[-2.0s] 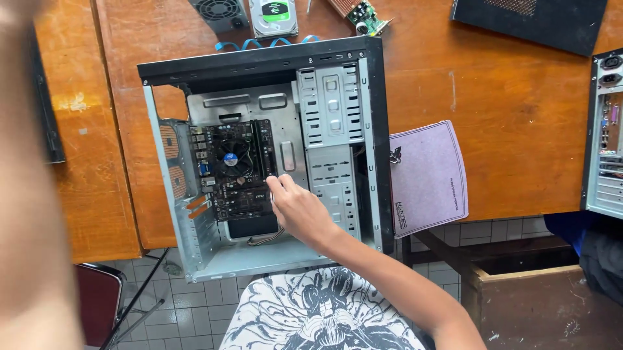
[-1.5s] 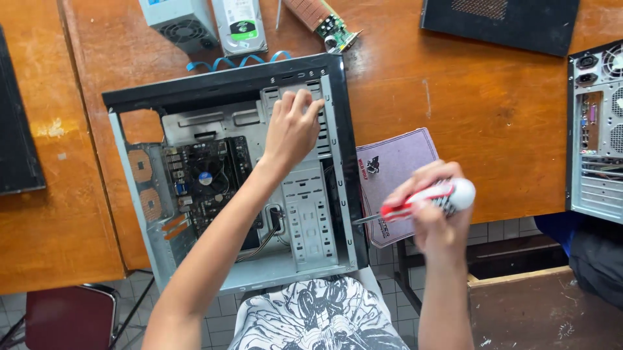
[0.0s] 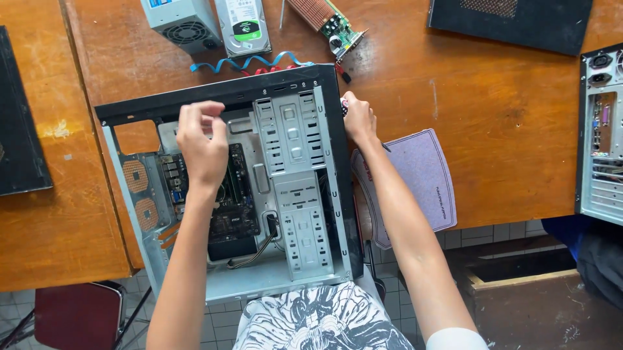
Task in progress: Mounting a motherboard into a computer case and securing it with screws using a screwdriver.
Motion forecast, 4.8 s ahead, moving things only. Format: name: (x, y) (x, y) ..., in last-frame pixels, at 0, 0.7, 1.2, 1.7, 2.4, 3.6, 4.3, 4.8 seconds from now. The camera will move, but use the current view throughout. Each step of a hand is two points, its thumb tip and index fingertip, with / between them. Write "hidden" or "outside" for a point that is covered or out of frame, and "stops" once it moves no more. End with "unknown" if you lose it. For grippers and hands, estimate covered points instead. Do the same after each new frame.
red and white screwdriver with star pattern: (345, 106) (371, 105) (380, 119) (392, 119) (392, 205) (351, 114) (378, 129) (389, 176)
left hand: (219, 119)/(226, 106) (269, 134)/(251, 118) (270, 133)/(245, 111) (268, 134)/(245, 111) (349, 202)/(348, 177) (270, 196)/(271, 184) (273, 195)/(275, 184) (342, 207)/(350, 189)
right hand: (340, 113)/(342, 104) (359, 113)/(360, 103) (361, 111)/(367, 97) (367, 120)/(376, 104) (352, 200)/(369, 182) (344, 121)/(350, 110) (358, 117)/(365, 107) (367, 182)/(374, 162)

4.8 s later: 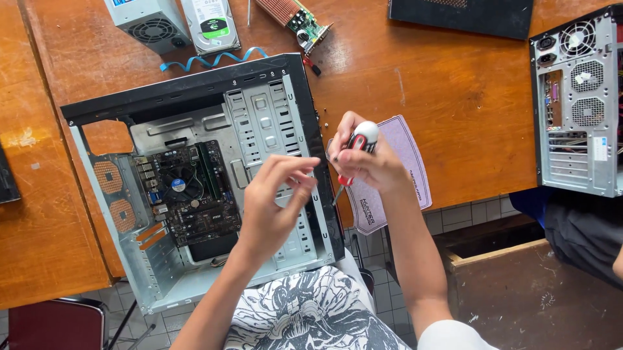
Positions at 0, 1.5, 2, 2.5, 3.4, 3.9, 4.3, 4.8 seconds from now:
red and white screwdriver with star pattern: (356, 151) (321, 201) (333, 197) (314, 198) (301, 199) (236, 198) (218, 207) (231, 239)
small metal screw: hidden hidden (268, 214) (258, 215) (250, 216) (196, 205) (189, 210) hidden
left hand: (313, 182)/(318, 162) (272, 216)/(271, 220) (259, 216)/(263, 205) (254, 218)/(249, 203) (245, 218)/(241, 208) (193, 206)/(185, 199) (184, 211)/(178, 200) (224, 235)/(230, 226)
right hand: (335, 158)/(342, 140) (322, 178)/(327, 175) (355, 177)/(361, 175) (334, 178)/(341, 175) (324, 181)/(330, 173) (245, 196)/(262, 167) (227, 215)/(235, 193) (237, 246)/(230, 236)

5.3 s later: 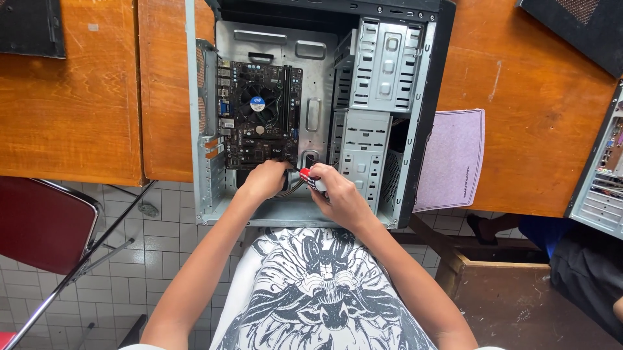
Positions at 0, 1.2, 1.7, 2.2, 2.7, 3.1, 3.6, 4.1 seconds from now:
red and white screwdriver with star pattern: (310, 178) (296, 188) (295, 185) (296, 177) (295, 174) (295, 174) (293, 178) (293, 179)
left hand: (281, 177)/(288, 168) (280, 171)/(289, 166) (286, 173)/(293, 170) (292, 179)/(293, 179) stops
right hand: (309, 187)/(307, 175) (300, 201)/(294, 189) (290, 202)/(290, 196) (292, 190)/(291, 183) (294, 188)/(291, 180) (291, 188)/(296, 172) (299, 195)/(294, 176) (301, 199)/(293, 178)

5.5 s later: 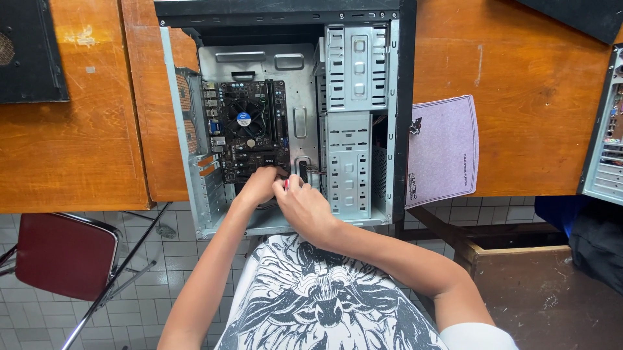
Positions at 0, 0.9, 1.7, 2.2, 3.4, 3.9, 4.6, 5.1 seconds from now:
red and white screwdriver with star pattern: (285, 184) (284, 181) (286, 183) (281, 179) (287, 176) (343, 174) (422, 147) (394, 91)
left hand: (283, 181)/(287, 181) (282, 179)/(288, 179) (282, 179)/(287, 180) (282, 180)/(285, 183) (282, 181)/(285, 182) (298, 178)/(300, 178) (366, 142)/(358, 92) (331, 160)/(321, 136)
right hand: (287, 200)/(286, 188) (289, 202)/(286, 188) (289, 200)/(282, 183) (286, 195)/(284, 187) (295, 192)/(287, 183) (348, 184)/(349, 170) (413, 155)/(411, 154) (387, 98)/(390, 91)

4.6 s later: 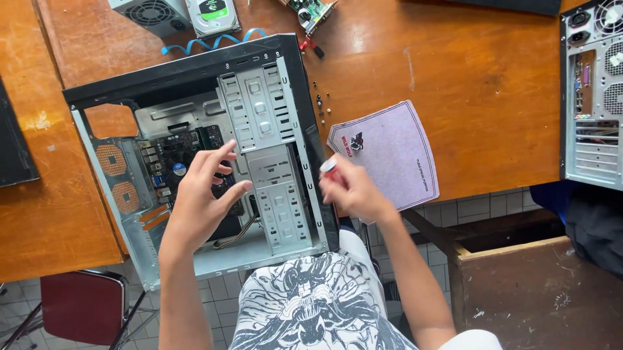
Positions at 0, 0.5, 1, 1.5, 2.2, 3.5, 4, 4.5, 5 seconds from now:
red and white screwdriver with star pattern: (332, 174) (333, 110) (360, 114) (321, 156) (218, 230) (223, 240) (222, 252) (220, 247) (202, 223)
small metal screw: hidden hidden hidden hidden (165, 197) (156, 227) (153, 244) (161, 239) (170, 202)
left hand: (251, 186)/(234, 141) (242, 203)/(233, 179) (237, 197)/(233, 178) (269, 187)/(274, 168) (155, 202)/(154, 198) (152, 229)/(156, 222) (148, 244)/(152, 240) (157, 242)/(160, 235) (161, 202)/(171, 194)
right hand: (324, 183)/(322, 182) (326, 118)/(329, 110) (337, 111)/(338, 106) (297, 170)/(290, 165) (213, 248)/(206, 215) (226, 257)/(209, 224) (217, 267)/(207, 246) (219, 259)/(205, 233) (228, 240)/(186, 213)

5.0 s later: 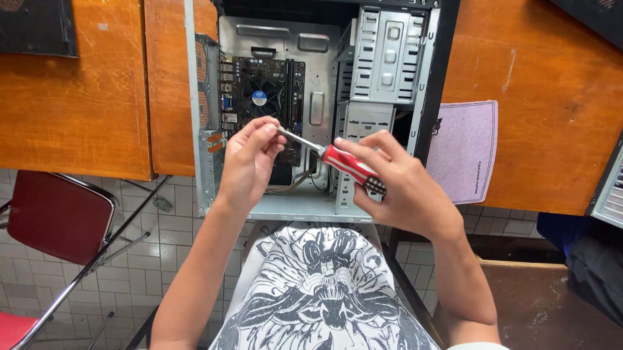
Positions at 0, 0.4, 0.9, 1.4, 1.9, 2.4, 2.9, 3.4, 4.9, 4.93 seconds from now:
red and white screwdriver with star pattern: (341, 160) (336, 124) (308, 50) (301, 49) (304, 49) (299, 53) (299, 50) (297, 48) stops
left hand: (272, 127)/(279, 121) (282, 114)/(293, 105) (286, 147)/(290, 134) (278, 147)/(287, 141) (277, 148)/(285, 145) (281, 153)/(288, 151) (282, 155)/(289, 152) (283, 156)/(291, 153) (290, 155)/(289, 129) (290, 155)/(289, 129)
right hand: (357, 186)/(336, 145) (334, 135)/(353, 111) (306, 57)/(307, 38) (297, 58)/(297, 38) (300, 62)/(304, 33) (298, 60)/(301, 36) (304, 57)/(303, 32) (300, 59)/(301, 36) (301, 57)/(300, 34) (293, 53)/(302, 33)

